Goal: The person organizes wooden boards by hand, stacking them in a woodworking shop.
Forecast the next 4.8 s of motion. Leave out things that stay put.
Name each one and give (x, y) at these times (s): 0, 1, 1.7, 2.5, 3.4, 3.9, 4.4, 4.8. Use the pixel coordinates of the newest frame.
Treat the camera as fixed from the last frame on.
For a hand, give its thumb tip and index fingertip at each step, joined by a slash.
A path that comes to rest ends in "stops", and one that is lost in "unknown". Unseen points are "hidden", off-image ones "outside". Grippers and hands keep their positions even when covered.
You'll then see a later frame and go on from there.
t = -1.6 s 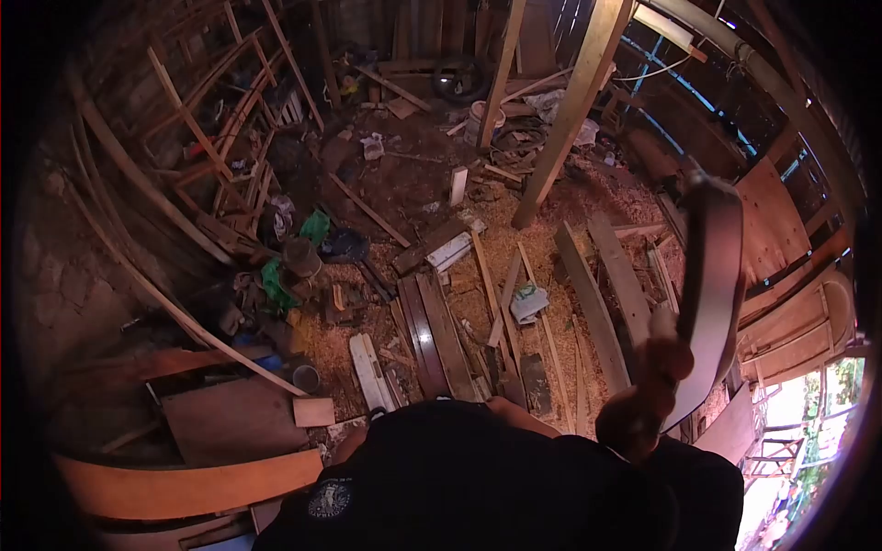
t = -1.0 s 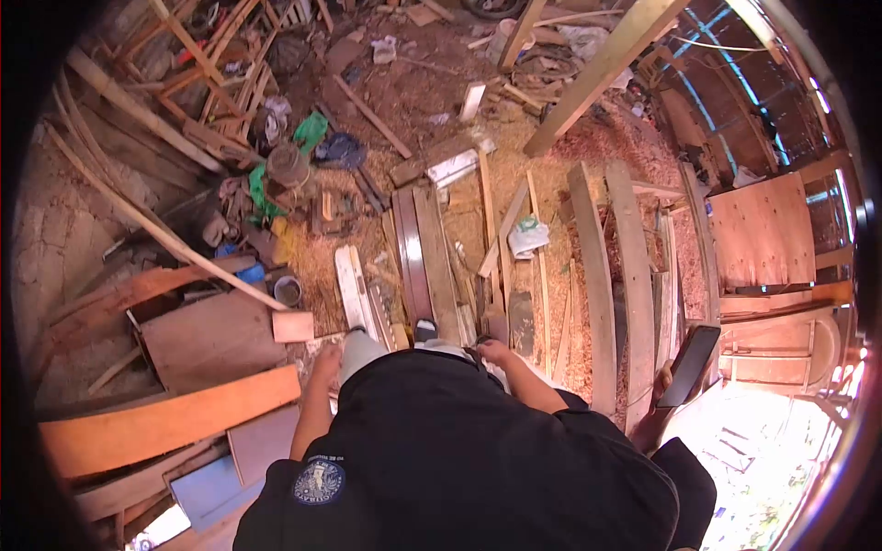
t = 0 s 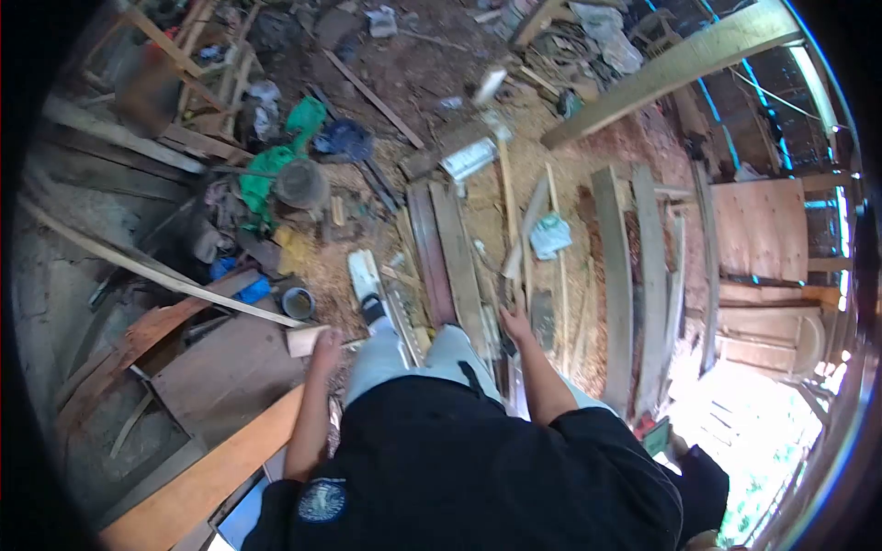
long weathered plank with a jagged end: (459, 269) (459, 269) (453, 259) (477, 260) (495, 246) (498, 206) (500, 218) (491, 229)
left hand: (339, 330)/(339, 333) (416, 264)/(418, 267) (445, 238)/(444, 240) (469, 250)/(468, 251) (489, 235)/(484, 239) (482, 255)/(483, 256) (499, 248)/(488, 262) (497, 249)/(483, 258)
right hand: (500, 307)/(514, 299) (472, 262)/(480, 268) (468, 252)/(471, 261) (490, 256)/(491, 262) (520, 285)/(517, 298) (528, 211)/(520, 229) (528, 225)/(517, 232) (512, 275)/(507, 283)

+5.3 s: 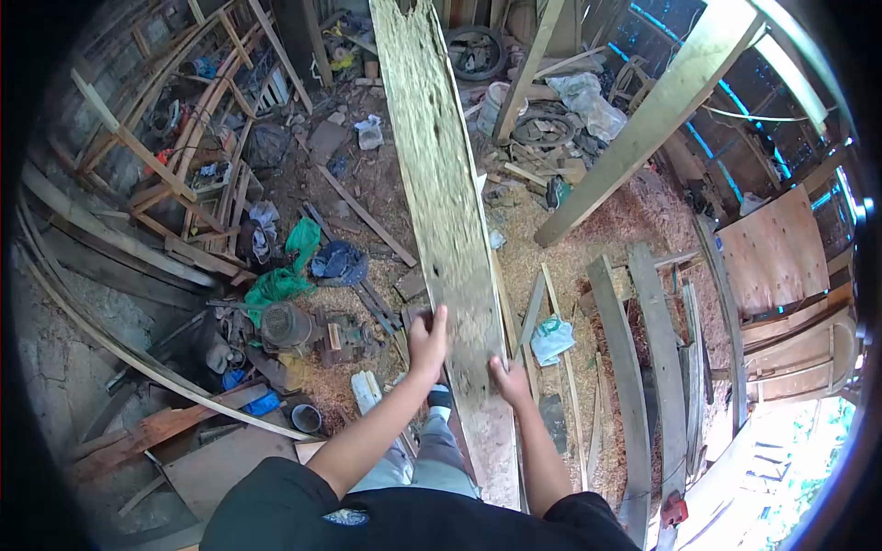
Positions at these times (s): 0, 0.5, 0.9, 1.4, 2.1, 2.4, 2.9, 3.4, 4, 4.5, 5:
long weathered plank with a jagged end: (464, 303) (479, 255) (514, 229) (512, 204) (445, 67) (436, 40) (417, 19) outside outside outside outside
left hand: (441, 310)/(440, 322) (462, 305)/(464, 313) (493, 282)/(490, 294) (493, 244)/(486, 255) (430, 81)/(429, 90) (424, 54)/(423, 64) (406, 38)/(405, 45) outside/(382, 4) outside outside outside
right hand: (491, 360)/(493, 375) (497, 269)/(503, 289) (533, 242)/(531, 270) (528, 212)/(533, 242) (453, 63)/(461, 81) (445, 39)/(450, 52) (423, 27)/(433, 40) outside/(412, 5) outside outside outside

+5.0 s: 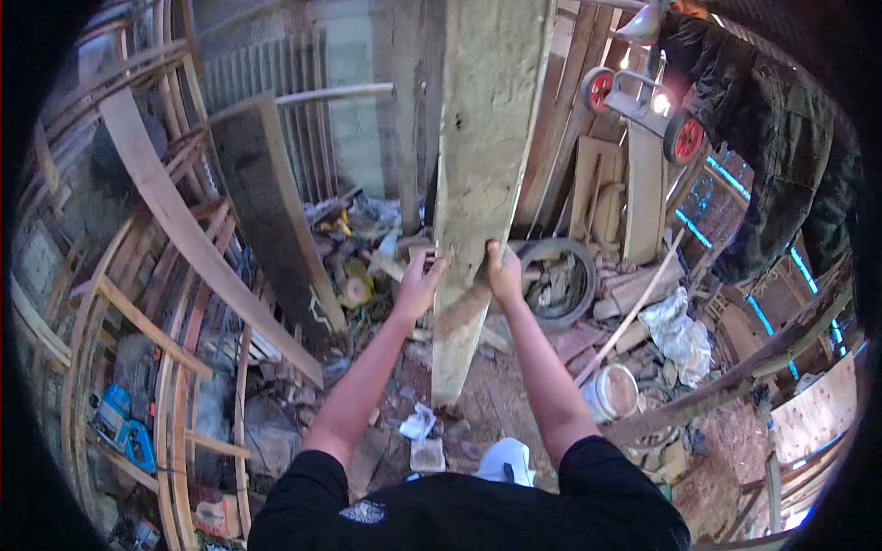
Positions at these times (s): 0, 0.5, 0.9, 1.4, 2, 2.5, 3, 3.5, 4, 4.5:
long weathered plank with a jagged end: (475, 200) (467, 145) (471, 125) (445, 168) (449, 186) (477, 142) (446, 120) (387, 128) (367, 141) (369, 110)
left hand: (445, 260)/(440, 252) (463, 209)/(461, 209) (470, 206)/(465, 210) (454, 233)/(446, 230) (445, 231)/(439, 227) (463, 158)/(459, 155) (431, 128)/(424, 126) (369, 141)/(367, 137) (348, 165)/(347, 159) (349, 153)/(349, 149)
right hand: (490, 238)/(486, 243) (499, 245)/(497, 233) (509, 240)/(507, 228) (499, 250)/(496, 233) (485, 247)/(485, 230) (495, 173)/(488, 169) (462, 141)/(458, 137) (401, 150)/(401, 144) (379, 171)/(380, 163) (377, 163)/(380, 157)

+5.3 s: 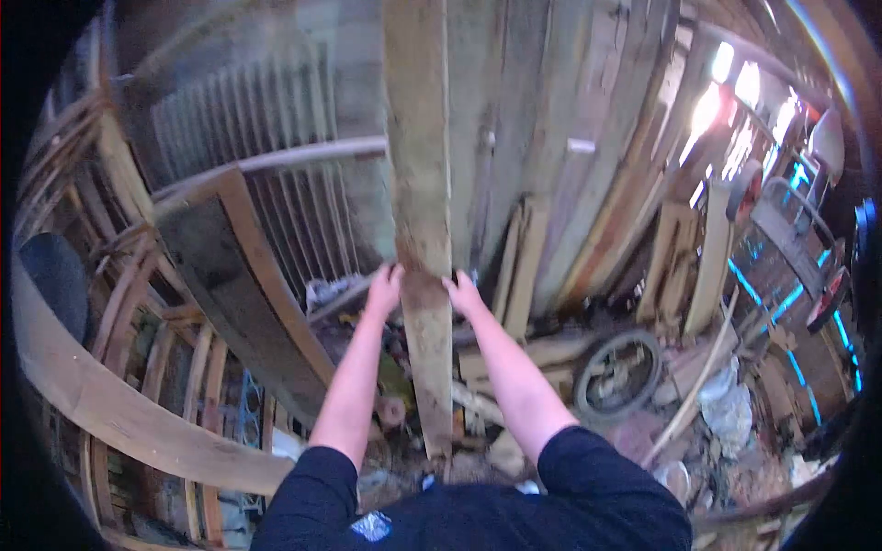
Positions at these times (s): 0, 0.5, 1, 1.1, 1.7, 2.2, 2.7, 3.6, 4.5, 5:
long weathered plank with a jagged end: (420, 207) (403, 237) (365, 264) (366, 265) (466, 277) (566, 252) (576, 261) (563, 235) (531, 156) (530, 157)
left hand: (400, 267)/(395, 263) (404, 266)/(397, 262) (387, 319)/(385, 310) (388, 323)/(385, 315) (486, 287)/(482, 274) (631, 238)/(632, 242) (649, 255)/(642, 250) (612, 271)/(606, 265) (578, 231)/(568, 228) (577, 230)/(564, 220)
right hand: (443, 278)/(453, 270) (444, 280)/(451, 273) (443, 322)/(441, 312) (445, 328)/(443, 316) (553, 293)/(542, 285) (670, 250)/(656, 251) (673, 266)/(663, 259) (640, 280)/(632, 274) (600, 241)/(594, 237) (601, 236)/(598, 233)

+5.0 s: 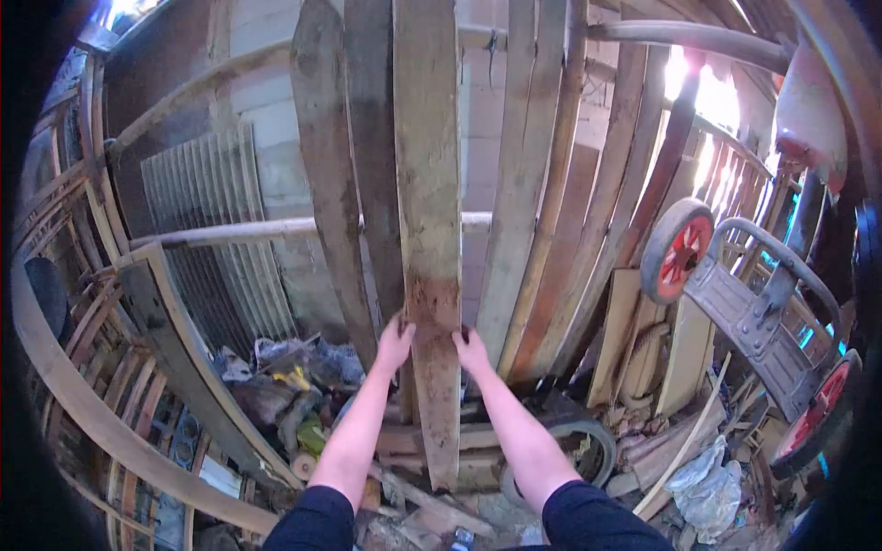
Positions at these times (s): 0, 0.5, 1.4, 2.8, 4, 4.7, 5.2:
long weathered plank with a jagged end: (430, 234) (433, 256) (437, 344) (475, 409) stops
short narrow gray board: (420, 499) (420, 499) (420, 499) (367, 465) (662, 477) (647, 482) (630, 485)
left hand: (411, 325)/(404, 313) (410, 322)/(408, 314) (408, 345)/(405, 319) (327, 489)/(329, 488) (454, 492)/(457, 489) (488, 528)/(485, 527) (472, 534)/(468, 534)
right hand: (454, 331)/(462, 325) (455, 326)/(462, 316) (447, 362)/(463, 344) (392, 486)/(399, 472) (620, 491)/(642, 491) (659, 457)/(670, 462) (642, 455)/(655, 455)

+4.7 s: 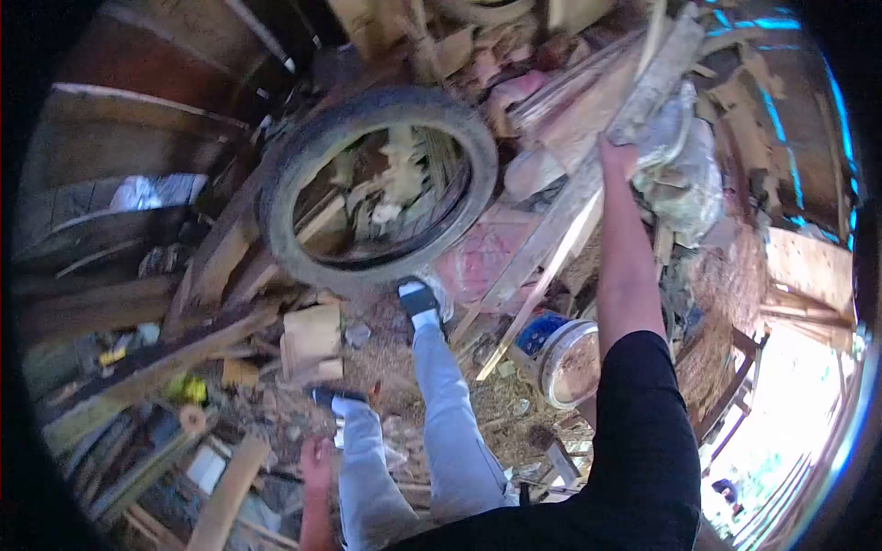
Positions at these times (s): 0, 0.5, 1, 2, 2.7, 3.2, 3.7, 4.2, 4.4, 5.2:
short narrow gray board: (586, 186) (551, 199) (412, 379) hidden hidden hidden hidden hidden hidden hidden
left hand: (323, 443)/(321, 435) (313, 460)/(313, 452) (272, 503)/(270, 493) outside (513, 547)/(527, 540) outside outside outside (582, 549)/(582, 547) (564, 510)/(564, 501)
right hand: (599, 134)/(627, 144) (558, 132)/(587, 127) (258, 345)/(254, 305) (276, 544)/(268, 537) outside outside outside outside outside (559, 516)/(553, 515)

